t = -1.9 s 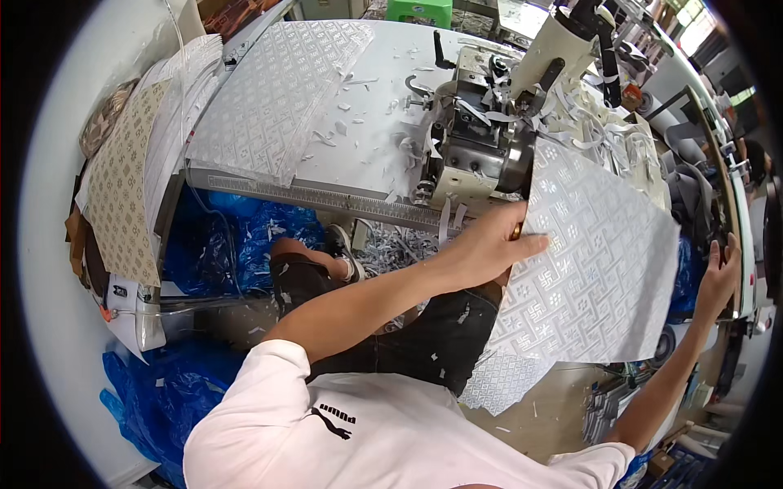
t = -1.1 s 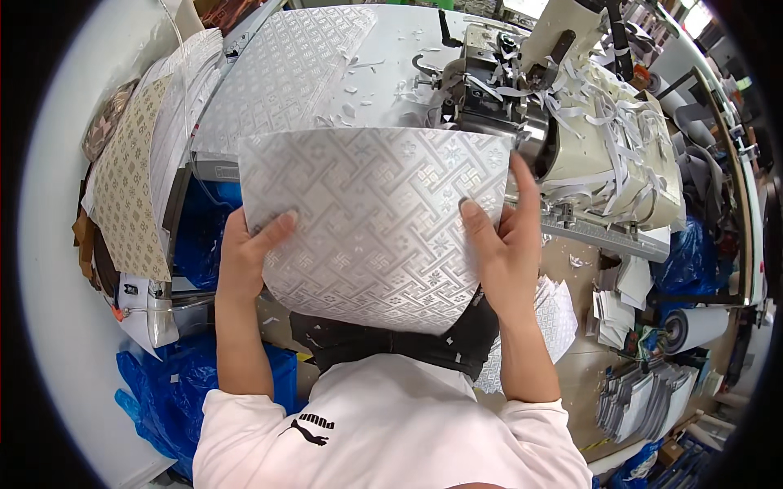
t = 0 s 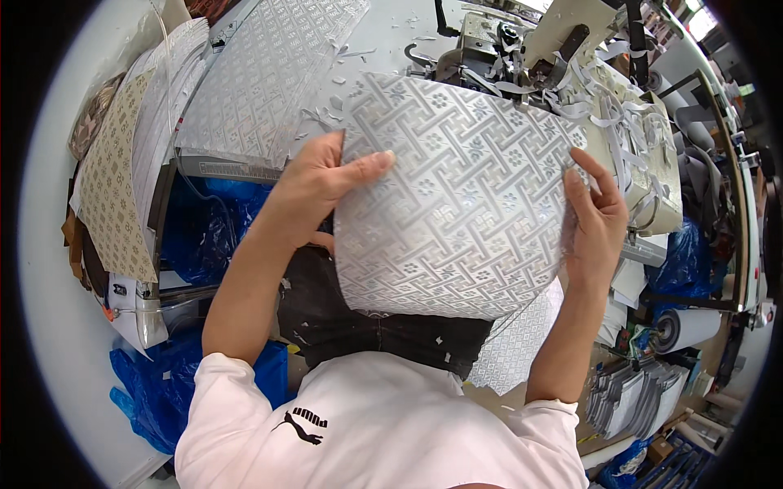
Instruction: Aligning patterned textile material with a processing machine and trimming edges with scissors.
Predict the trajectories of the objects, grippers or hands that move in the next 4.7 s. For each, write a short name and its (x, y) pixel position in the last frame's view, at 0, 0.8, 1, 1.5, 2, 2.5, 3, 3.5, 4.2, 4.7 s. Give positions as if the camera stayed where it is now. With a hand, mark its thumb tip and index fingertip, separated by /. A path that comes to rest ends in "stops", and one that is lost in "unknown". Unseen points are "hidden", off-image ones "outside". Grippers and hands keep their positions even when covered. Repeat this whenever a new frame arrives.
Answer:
silver patterned textile sheet: (455, 198) (647, 367) (599, 327) (571, 361) (553, 339) stops
silver patterned textile sheet: (269, 76) (269, 76) (269, 76) (269, 76) (254, 69) (340, 240) (396, 247) (366, 216) (379, 208) (524, 233)
left hand: (389, 160)/(390, 157) (571, 325)/(582, 303) (444, 206)/(453, 193) (243, 147)/(239, 124) (220, 142)/(217, 142) (370, 380)/(376, 371) (310, 204)/(315, 182) (266, 191)/(268, 169) (290, 165)/(291, 150) (473, 216)/(475, 203)
right hand: (571, 174)/(573, 153) (642, 330)/(646, 305) (670, 380)/(670, 374) (536, 412)/(532, 411) (534, 334)/(532, 327) (397, 201)/(393, 185) (496, 231)/(527, 181) (474, 182)/(510, 134) (487, 173)/(497, 139) (626, 211)/(627, 182)

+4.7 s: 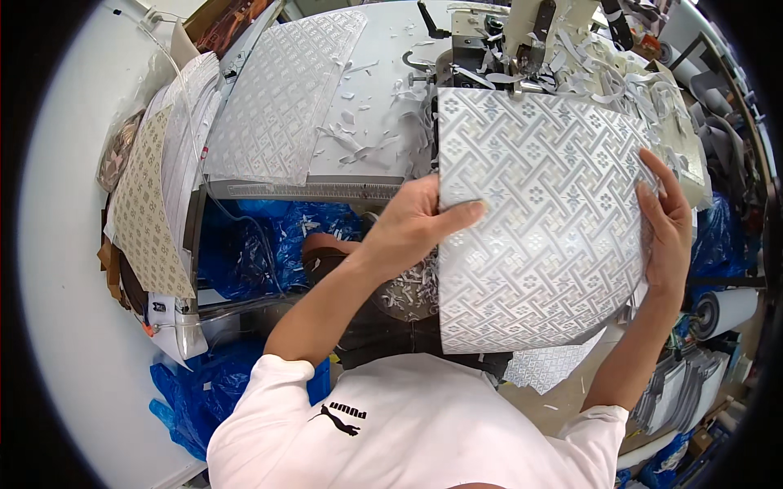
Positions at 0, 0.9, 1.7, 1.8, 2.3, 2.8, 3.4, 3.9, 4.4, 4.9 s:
silver patterned textile sheet: (538, 220) (552, 312) (340, 208) (344, 203) (418, 210) (554, 217) (583, 268) (396, 222) (392, 205) (422, 202)
left hand: (483, 208)/(486, 196) (370, 313)/(383, 298) (193, 177)/(214, 169) (194, 170)/(214, 161) (263, 174)/(275, 162) (458, 177)/(465, 181) (560, 288)/(565, 255) (299, 265)/(302, 225) (306, 192)/(308, 178) (340, 186)/(342, 173)
right hand: (642, 186)/(640, 156) (693, 296)/(693, 266) (486, 145)/(491, 122) (488, 139)/(492, 118) (594, 152)/(590, 131) (695, 183)/(691, 164) (665, 266)/(693, 175) (494, 186)/(497, 156) (481, 143)/(493, 120) (522, 145)/(531, 123)

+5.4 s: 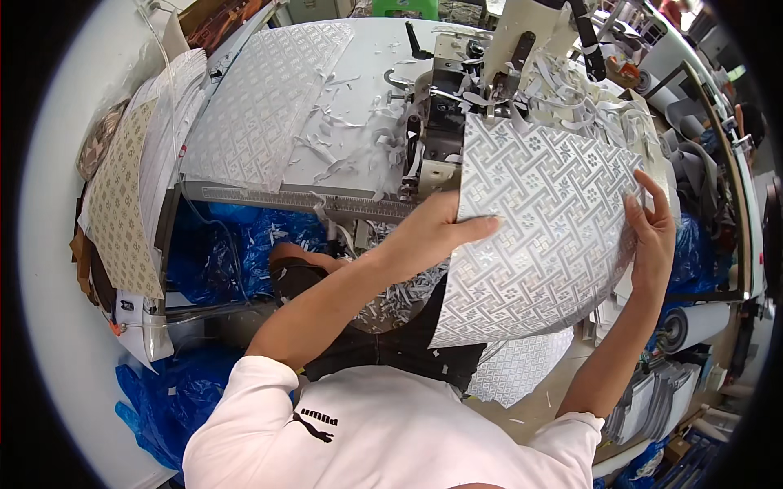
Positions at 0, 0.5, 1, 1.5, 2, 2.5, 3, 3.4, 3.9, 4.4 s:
silver patterned textile sheet: (542, 230) (584, 301) (597, 362) (528, 351) stops
silver patterned textile sheet: (261, 104) (261, 104) (261, 104) (255, 97) (255, 158) (320, 203) (353, 230) (355, 217) (468, 226) (578, 243)
left hand: (499, 223)/(506, 216) (544, 304)/(558, 279) (260, 164)/(252, 138) (247, 166)/(245, 156) (258, 255)/(255, 246) (240, 268)/(214, 234) (268, 194)/(278, 180) (277, 169)/(284, 160) (401, 200)/(405, 197) (538, 246)/(538, 236)
right hand: (630, 197)/(634, 174) (656, 309)/(664, 291) (579, 427)/(577, 429) (507, 380)/(506, 381) (443, 284)/(433, 265) (382, 261)/(383, 219) (452, 207)/(463, 173) (459, 186)/(464, 159) (578, 208)/(579, 183) (687, 225)/(697, 206)

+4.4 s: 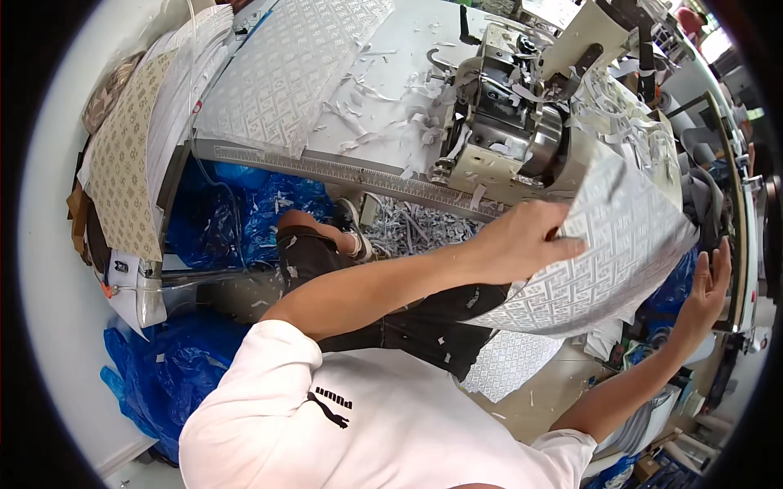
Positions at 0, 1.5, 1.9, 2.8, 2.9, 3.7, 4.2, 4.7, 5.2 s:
silver patterned textile sheet: (606, 251) (334, 192) (399, 209) (616, 245) (603, 247) (381, 210) (375, 201) (407, 191) (558, 222)
left hand: (570, 249)/(569, 238) (178, 153)/(191, 133) (243, 172)/(254, 147) (548, 247)/(549, 238) (553, 259)/(556, 246) (278, 193)/(293, 180) (299, 136)/(306, 140) (340, 132)/(342, 136) (526, 189)/(531, 197)
right hand: (703, 250)/(713, 233) (494, 161)/(501, 135) (577, 190)/(580, 164) (711, 250)/(717, 238) (711, 245)/(725, 229) (488, 180)/(489, 161) (490, 179)/(502, 149) (529, 181)/(537, 157) (654, 231)/(657, 213)

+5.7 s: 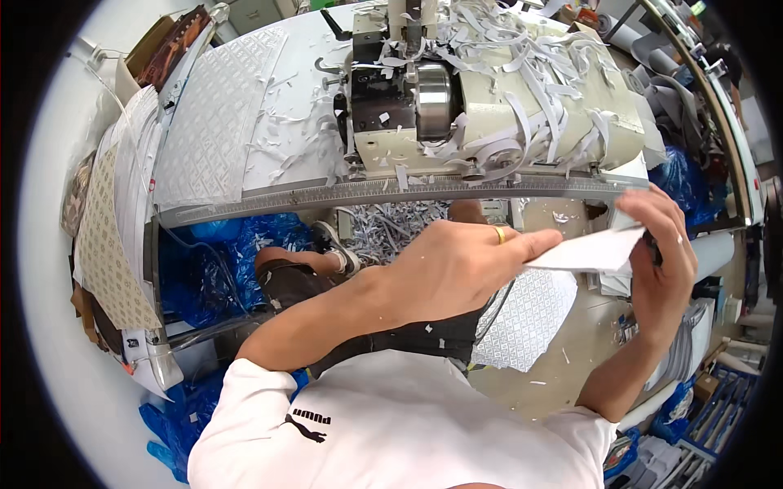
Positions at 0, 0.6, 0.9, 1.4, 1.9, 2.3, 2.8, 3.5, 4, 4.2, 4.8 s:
silver patterned textile sheet: (587, 251) (599, 320) (443, 328) stops
silver patterned textile sheet: (214, 120) (214, 120) (214, 120) (206, 113) (287, 221) (300, 214) (312, 210) (454, 200) (516, 218) (512, 239) (308, 234)
left hand: (515, 270)/(535, 233) (222, 182)/(213, 161) (220, 184)/(216, 166) (200, 184)/(197, 179) (298, 346)/(294, 332) (218, 242)/(223, 219) (226, 199)/(235, 191) (377, 197)/(389, 203) (484, 228)/(481, 222) (439, 295)/(438, 275) (181, 270)/(187, 248)
right hand: (637, 231)/(642, 202) (578, 387)/(578, 386) (536, 373)/(527, 375) (512, 277)/(509, 269) (323, 183)/(323, 170) (376, 209)/(384, 163) (404, 159)/(411, 129) (568, 148)/(564, 124) (628, 148)/(647, 117) (554, 208)/(559, 141) (432, 158)/(431, 142)

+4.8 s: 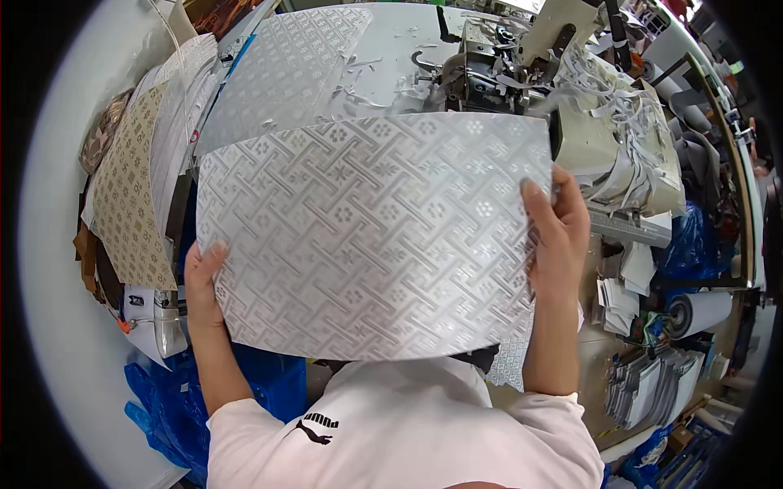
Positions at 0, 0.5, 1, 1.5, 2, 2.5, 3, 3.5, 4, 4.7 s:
silver patterned textile sheet: (377, 235) (339, 198) (409, 201) (545, 208) (602, 242) (429, 217) (384, 215) (385, 185) (492, 202) (607, 288)
left hand: (213, 249)/(222, 224) (185, 174)/(203, 164) (255, 179)/(267, 163) (458, 190)/(462, 189) (567, 240)/(569, 229) (267, 243)/(301, 206) (303, 183)/(312, 176) (309, 151)/(310, 145) (432, 176)/(433, 168) (573, 298)/(579, 271)
right hand: (532, 184)/(529, 166) (501, 148)/(504, 127) (585, 164)/(585, 142) (678, 192)/(677, 175) (711, 211)/(728, 182) (508, 211)/(513, 181) (488, 161)/(497, 132) (494, 141)/(502, 120) (593, 168)/(596, 143) (664, 265)/(681, 231)

